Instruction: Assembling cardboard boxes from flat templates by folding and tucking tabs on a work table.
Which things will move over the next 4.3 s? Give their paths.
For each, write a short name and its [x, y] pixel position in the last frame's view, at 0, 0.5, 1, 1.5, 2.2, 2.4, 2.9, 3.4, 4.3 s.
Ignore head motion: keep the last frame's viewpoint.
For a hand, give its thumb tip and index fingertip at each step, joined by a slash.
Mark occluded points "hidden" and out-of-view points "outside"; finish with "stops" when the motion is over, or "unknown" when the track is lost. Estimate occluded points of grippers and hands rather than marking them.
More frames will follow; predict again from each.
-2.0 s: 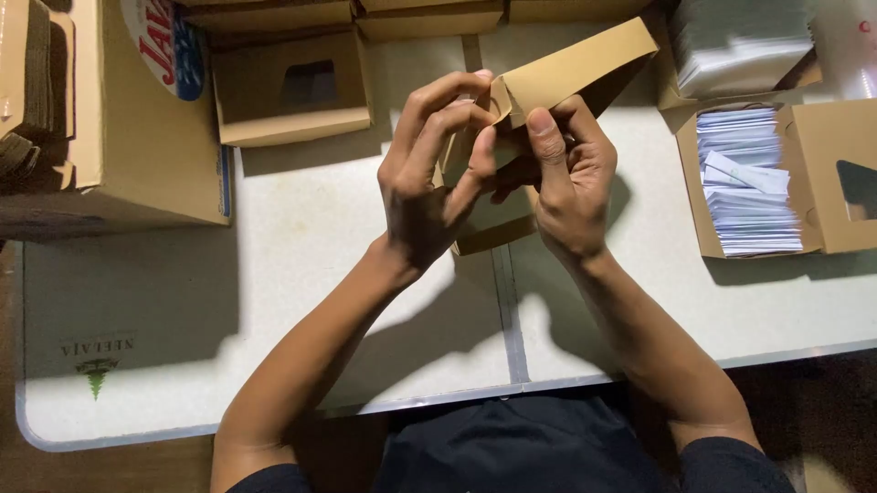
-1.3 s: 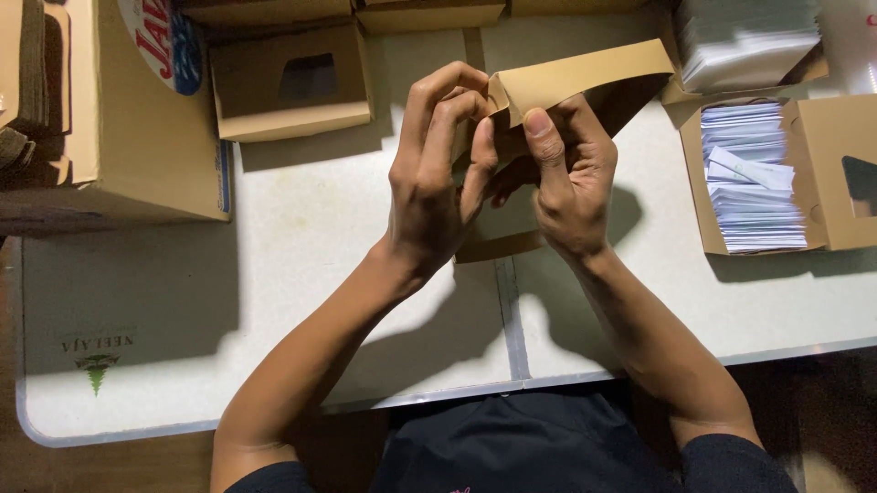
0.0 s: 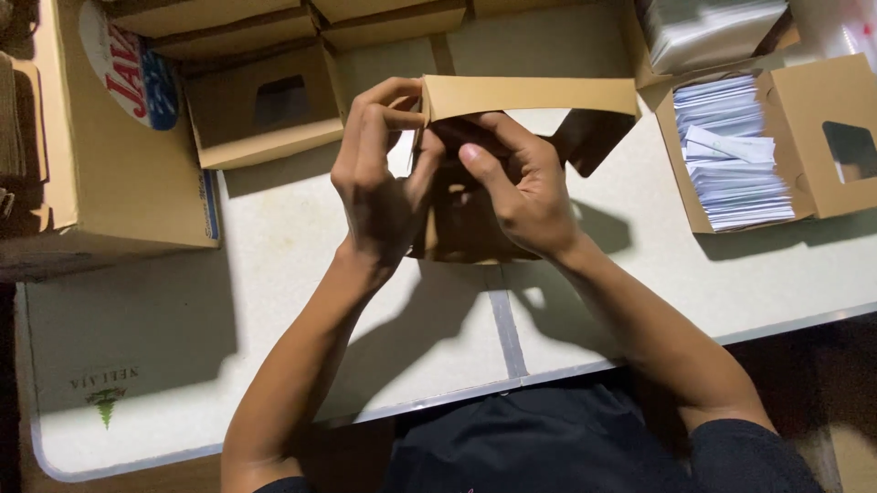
brown cardboard window box: [500, 157] [494, 175] [494, 168] [476, 180] [469, 173] [470, 171] [472, 167] [483, 175] [474, 181]
white paper napkin: hidden [722, 24] [691, 33] [714, 44] [509, 252] [460, 227] [459, 234] [470, 231] [480, 232]
left hand: [435, 123]/[415, 119] [406, 135]/[393, 130] [434, 168]/[393, 94] [421, 180]/[433, 173] [412, 196]/[424, 178] [420, 181]/[425, 175] [420, 193]/[421, 183] [418, 186]/[425, 176] [422, 195]/[416, 198]
right hand: [468, 149]/[450, 122] [722, 52]/[695, 71] [698, 65]/[702, 50] [722, 40]/[726, 19] [553, 253]/[542, 224] [482, 226]/[487, 209] [480, 224]/[467, 197] [518, 224]/[524, 228] [733, 153]/[733, 131]

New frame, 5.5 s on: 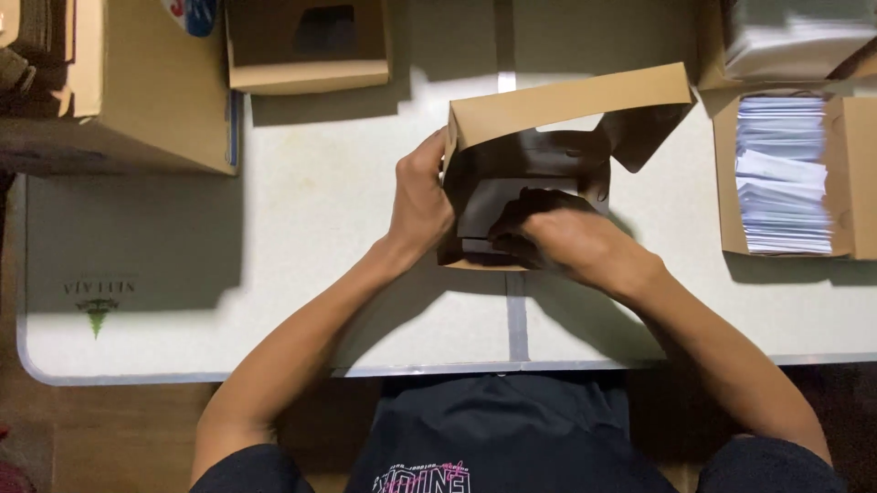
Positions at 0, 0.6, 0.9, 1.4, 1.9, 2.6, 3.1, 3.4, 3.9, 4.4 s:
brown cardboard window box: [541, 164] [540, 164] [551, 170] [553, 191] [556, 181] [557, 169] [572, 180] [583, 151] [583, 136] [576, 145]
white paper napkin: [500, 205] [500, 205] [525, 218] [555, 212] hidden hidden hidden hidden hidden hidden
small white paper packet: [486, 245] [515, 251] [519, 252] hidden hidden hidden hidden hidden hidden hidden
left hand: [490, 165]/[477, 135] [470, 179]/[470, 95] [468, 190]/[497, 113] [474, 247]/[519, 169] [490, 289]/[539, 164] [494, 281]/[545, 185] [531, 316]/[571, 165] [525, 247]/[568, 219] [547, 243]/[530, 124] [540, 236]/[524, 140]
right hand: [530, 249]/[513, 231] [643, 233]/[646, 204] [596, 267]/[622, 170] [612, 215]/[605, 203] [625, 185]/[609, 195] [623, 158]/[607, 163] [624, 145]/[613, 118] [694, 148]/[652, 109] [639, 168]/[612, 143] [628, 169]/[607, 166]

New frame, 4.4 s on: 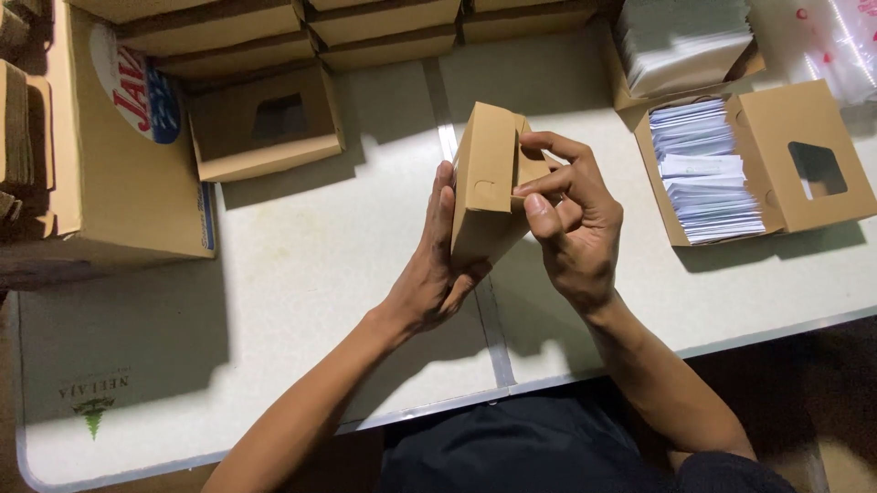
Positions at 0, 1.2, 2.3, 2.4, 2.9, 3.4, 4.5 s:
brown cardboard window box: [491, 185] [493, 172] [522, 154] [517, 151] [465, 185] [345, 210] [224, 122]
left hand: [487, 266]/[445, 189] [483, 261]/[459, 189] [438, 227]/[323, 145] [430, 206]/[424, 165] [360, 189]/[388, 162] [263, 257]/[278, 215] [272, 327]/[261, 286]
right hand: [532, 199]/[519, 198] [539, 188]/[529, 186] [572, 201]/[536, 203] [564, 204]/[537, 198] [583, 176]/[587, 116] [423, 197]/[410, 152] [298, 153]/[303, 72]

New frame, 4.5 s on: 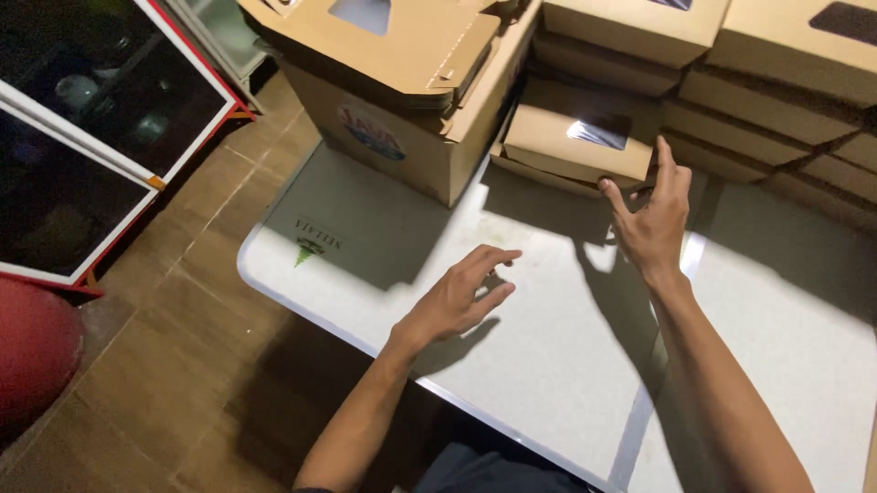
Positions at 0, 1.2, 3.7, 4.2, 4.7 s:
brown cardboard window box template: [377, 34] [401, 29] hidden [371, 33] [163, 72]
left hand: [511, 290]/[519, 256] [363, 65]/[391, 39] unknown
right hand: [602, 183]/[661, 134] [666, 263]/[681, 237] [624, 217]/[630, 188] [435, 130]/[460, 48] [441, 136]/[434, 50]

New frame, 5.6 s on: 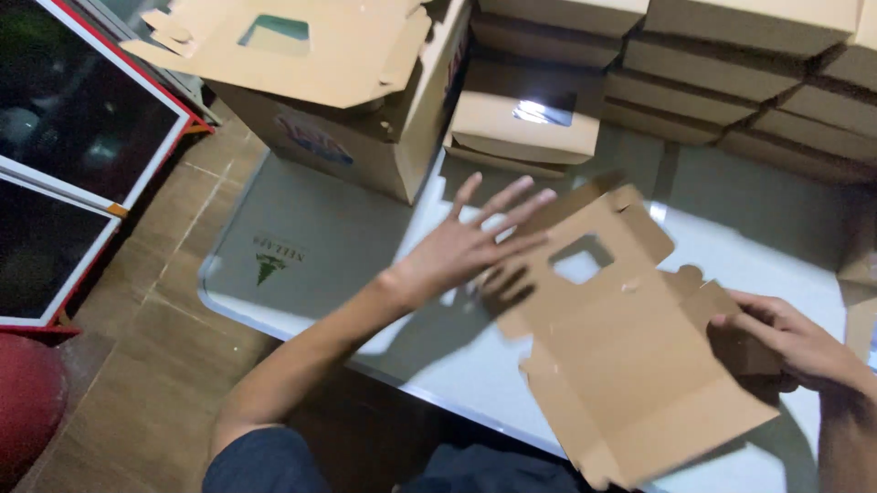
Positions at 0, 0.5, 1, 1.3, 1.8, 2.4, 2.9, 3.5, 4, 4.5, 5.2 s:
brown cardboard window box template: [630, 336] [681, 309] [681, 300] [681, 300] [683, 289] [687, 287] [698, 291] [705, 286] [707, 285] [709, 285] [726, 282]
left hand: [489, 247]/[552, 233] [600, 344]/[628, 309] [721, 378]/[730, 351] [733, 362]/[706, 347] [728, 337]/[720, 326] [734, 352]/[721, 337] [747, 367]/[735, 349] [763, 370]/[743, 345] [761, 367]/[740, 345] [764, 371]/[744, 349] [786, 368]/[802, 350]
right hand: [726, 320]/[710, 305] [758, 374]/[758, 340] [801, 359]/[781, 340] [777, 363]/[749, 343] [804, 399]/[757, 379] [747, 381]/[742, 390] [781, 383]/[765, 386] [803, 384]/[770, 383] [796, 387]/[768, 377] [778, 382]/[761, 377] [807, 376]/[806, 346]

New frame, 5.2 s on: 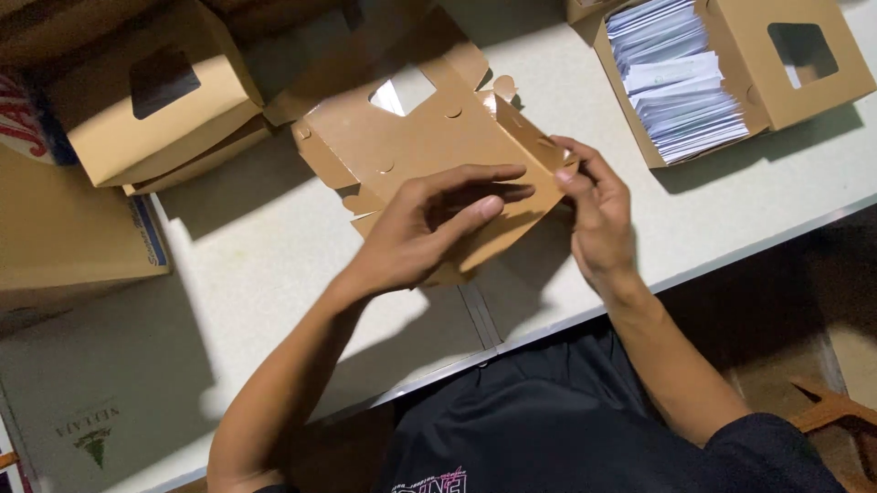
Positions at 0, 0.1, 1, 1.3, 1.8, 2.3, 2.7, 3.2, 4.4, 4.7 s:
brown cardboard window box template: [432, 151] [439, 149] [409, 178] [404, 200] [389, 198] [388, 201] [388, 198] [387, 199] [393, 205] [394, 203]
left hand: [499, 212]/[516, 171] [482, 261]/[502, 188] [454, 232]/[464, 204] [457, 213]/[450, 203] [470, 225]/[461, 220] [469, 214]/[463, 214] [469, 210]/[463, 210] [469, 211]/[457, 216] [478, 217]/[478, 184] [475, 225]/[506, 170]
right hand: [558, 173]/[549, 141] [582, 162]/[566, 136] [556, 217]/[552, 193] [570, 195]/[558, 199] [537, 223]/[549, 229] [520, 220]/[532, 221] [508, 219]/[539, 222] [495, 213]/[512, 164] [491, 228]/[485, 172] [483, 224]/[491, 158]

